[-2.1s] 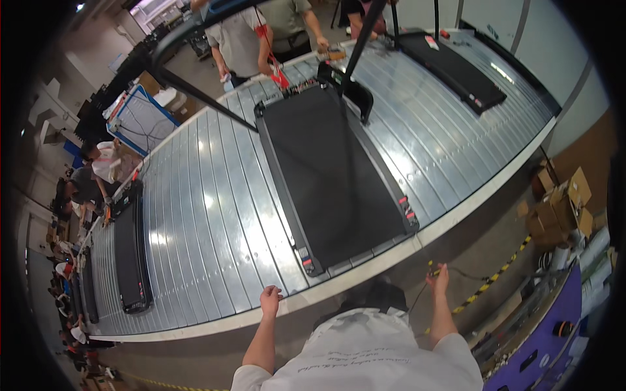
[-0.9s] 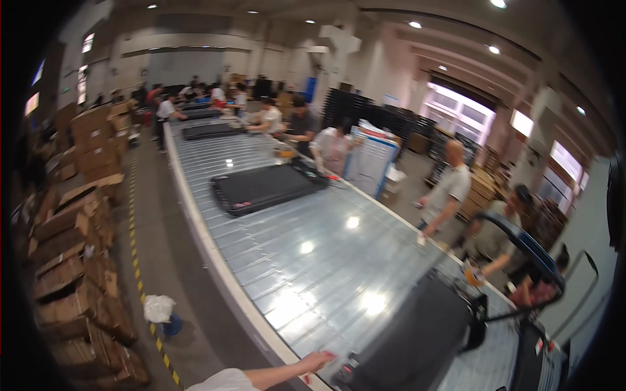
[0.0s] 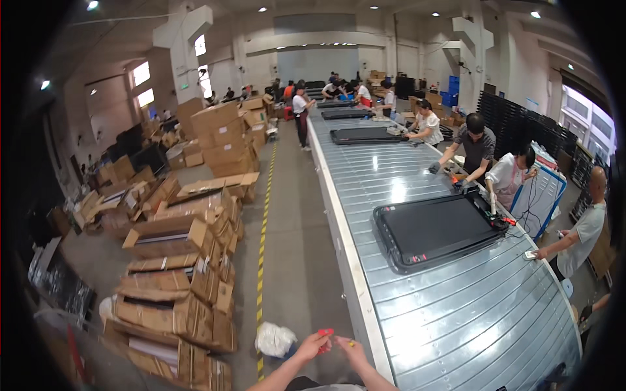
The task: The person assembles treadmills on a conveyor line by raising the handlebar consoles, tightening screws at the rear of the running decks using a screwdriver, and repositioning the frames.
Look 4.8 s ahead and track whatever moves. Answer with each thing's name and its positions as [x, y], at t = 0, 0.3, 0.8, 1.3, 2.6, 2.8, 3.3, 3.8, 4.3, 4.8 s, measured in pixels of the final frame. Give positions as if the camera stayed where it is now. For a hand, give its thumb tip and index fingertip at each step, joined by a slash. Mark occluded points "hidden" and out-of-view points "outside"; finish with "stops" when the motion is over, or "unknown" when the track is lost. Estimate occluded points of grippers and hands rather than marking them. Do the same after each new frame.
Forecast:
yellow and black screwdriver: [350, 344] [319, 280] hidden hidden [352, 194] [342, 196] [344, 195] [391, 154] [415, 123] [417, 126]
red safety key with cord: [324, 338] [307, 284] [336, 238] [355, 205] [359, 194] [348, 198] [349, 201] [402, 168] [429, 140] [433, 140]
black treadmill handlebar with console: [384, 242] [384, 242] [384, 242] [384, 242] [387, 236] [388, 231] [381, 198] [435, 122] [441, 124] [444, 130]
left hand: [322, 333]/[328, 332] [309, 284]/[312, 286] [309, 227]/[310, 231] [332, 196]/[333, 199] [375, 199]/[377, 201] [376, 193]/[378, 195] [362, 160]/[368, 161] [405, 101]/[405, 100] [409, 104]/[408, 102] [410, 106]/[408, 106]
right hand: [338, 338]/[335, 336] [310, 277]/[307, 277] [309, 220]/[311, 221] [349, 194]/[351, 195] [361, 194]/[362, 196] [351, 196]/[352, 198] [352, 196]/[352, 196] [399, 149]/[400, 151] [420, 116]/[421, 115] [424, 120]/[421, 118]

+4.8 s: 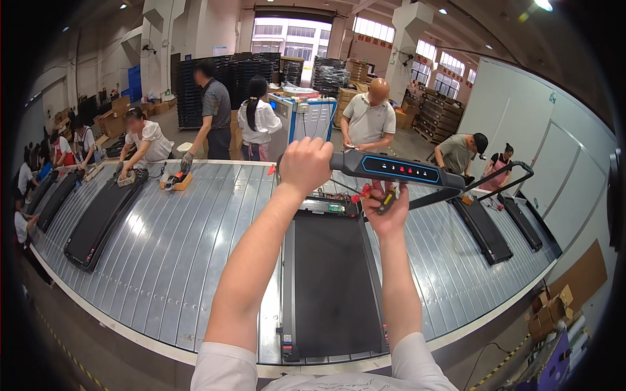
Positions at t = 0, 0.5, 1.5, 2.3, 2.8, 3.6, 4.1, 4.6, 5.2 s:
yellow and black screwdriver: [385, 201] [393, 200] [368, 362] [367, 369] [344, 361] [384, 362] [392, 369] [406, 367] [411, 371]
red safety key with cord: [366, 193] [356, 214] [383, 164] stops
black treadmill handlebar with console: [391, 168] [398, 168] [411, 120] [413, 124] [404, 124] [406, 130] [362, 203] [373, 210] [447, 148]
left hand: [323, 155]/[322, 158] [343, 177]/[341, 150] [396, 121]/[404, 115] [402, 130]/[406, 122] [386, 124]/[384, 119] [399, 129]/[398, 127] [435, 156]/[455, 152] [434, 150]/[430, 147] [444, 148]/[444, 138]
right hand: [398, 180]/[389, 178] [403, 178]/[394, 177] [375, 360]/[374, 354] [374, 362]/[365, 363] [350, 358]/[347, 355] [381, 369]/[385, 362] [388, 372]/[393, 367] [402, 372]/[407, 364] [418, 368]/[411, 367]

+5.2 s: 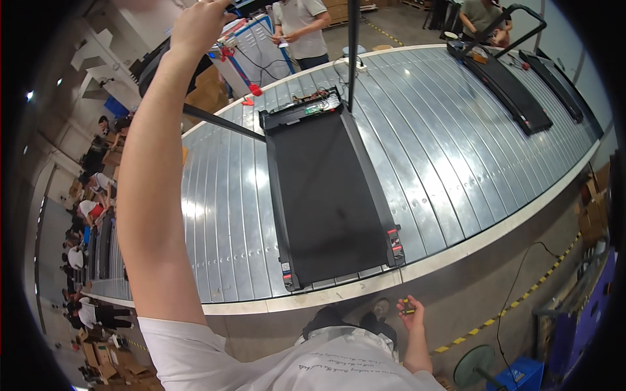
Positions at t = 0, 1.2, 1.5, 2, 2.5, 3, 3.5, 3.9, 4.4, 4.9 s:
black treadmill handlebar with console: [230, 10] [159, 56] [222, 22] [225, 12] [209, 12] [216, 8] [206, 17] [208, 21] [230, 6] [243, 3]
left hand: [231, 12]/[227, 2] [217, 21]/[218, 9] [220, 22]/[216, 16] [218, 15]/[212, 9] [212, 18]/[207, 11] [214, 18]/[214, 8] [203, 21]/[207, 12] [206, 19]/[214, 11] [230, 8]/outside [234, 9]/outside
right hand: [414, 299]/[409, 295] [401, 302]/[411, 299] [389, 308]/[411, 304] [405, 301]/[404, 301] [394, 313]/[409, 305] [399, 309]/[398, 308] [395, 311]/[406, 304] [400, 308]/[411, 305] [414, 298]/[406, 298] [407, 300]/[416, 297]

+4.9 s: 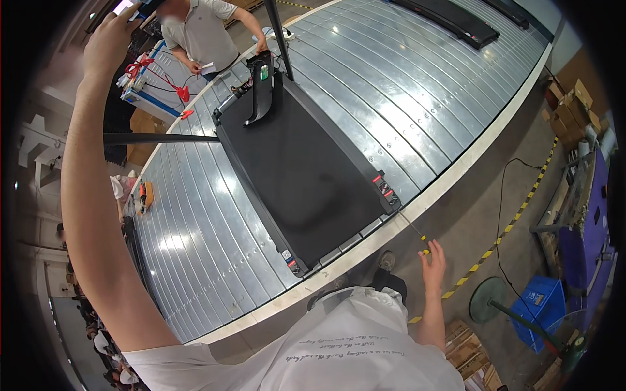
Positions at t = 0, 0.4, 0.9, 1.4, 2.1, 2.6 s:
yellow and black screwdriver: [424, 239] [422, 242] [429, 237] [428, 234] [418, 243] [394, 297]
black treadmill handlebar with console: [139, 12] [148, 5] [139, 6] [138, 4] [148, 132] [133, 201]
left hand: [131, 21]/[136, 2] [133, 20]/[138, 3] [132, 16]/outside [136, 15]/outside [152, 14]/[141, 5] [95, 91]/[97, 70]
right hand: [425, 248]/[432, 241] [431, 245]/[438, 242] [435, 241]/[438, 237] [429, 249]/[443, 234] [432, 238]/[424, 245] [400, 299]/[398, 294]

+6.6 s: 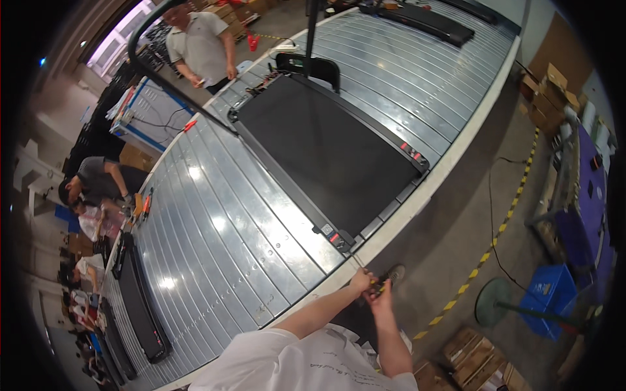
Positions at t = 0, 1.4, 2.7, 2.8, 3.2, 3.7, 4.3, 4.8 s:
yellow and black screwdriver: [373, 282] [385, 276] [509, 93] [508, 97] [523, 98] [527, 86] [519, 73] [518, 69]
left hand: [369, 273]/[368, 273] [382, 265]/[385, 268] [499, 87]/[501, 93] [495, 84]/[497, 92] [486, 83]/[487, 92] [487, 83]/[487, 90] [486, 84]/[486, 90] [508, 100]/[506, 104]
right hand: [385, 283]/[377, 284] [403, 273]/[392, 279] [513, 91]/[509, 86] [512, 96]/[504, 95] [525, 96]/[520, 97] [529, 84]/[525, 85] [520, 75]/[517, 72] [523, 75]/[519, 68]

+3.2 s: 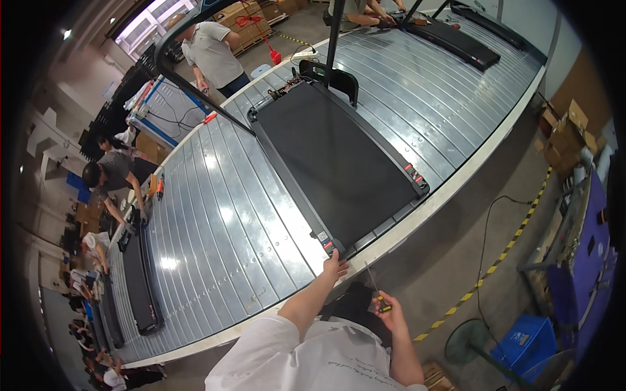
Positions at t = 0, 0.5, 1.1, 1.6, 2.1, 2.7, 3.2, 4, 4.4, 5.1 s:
yellow and black screwdriver: [380, 299] [431, 264] [446, 219] [452, 206] [455, 216] [453, 229] [461, 217] [347, 111] [271, 29] hidden
red safety key with cord: [258, 33] [258, 33] [258, 33] [258, 33] [258, 33] [258, 33] [258, 33] [258, 33] [258, 33] [269, 19]
left hand: [337, 247]/[341, 255] [336, 249]/[338, 255] [336, 250]/[339, 254] [359, 285]/[358, 285] [383, 287]/[380, 285] [260, 277]/[256, 269] [178, 301]/[172, 276] outside [302, 366]/[291, 359] [362, 370]/[362, 368]
right hand: [387, 296]/[380, 292] [436, 263]/[431, 257] [444, 226]/[445, 215] [457, 223]/[456, 205] [463, 222]/[452, 212] [464, 226]/[456, 232] [466, 219]/[462, 207] [332, 95]/[321, 95] [255, 19]/[254, 11] [248, 24]/[247, 27]

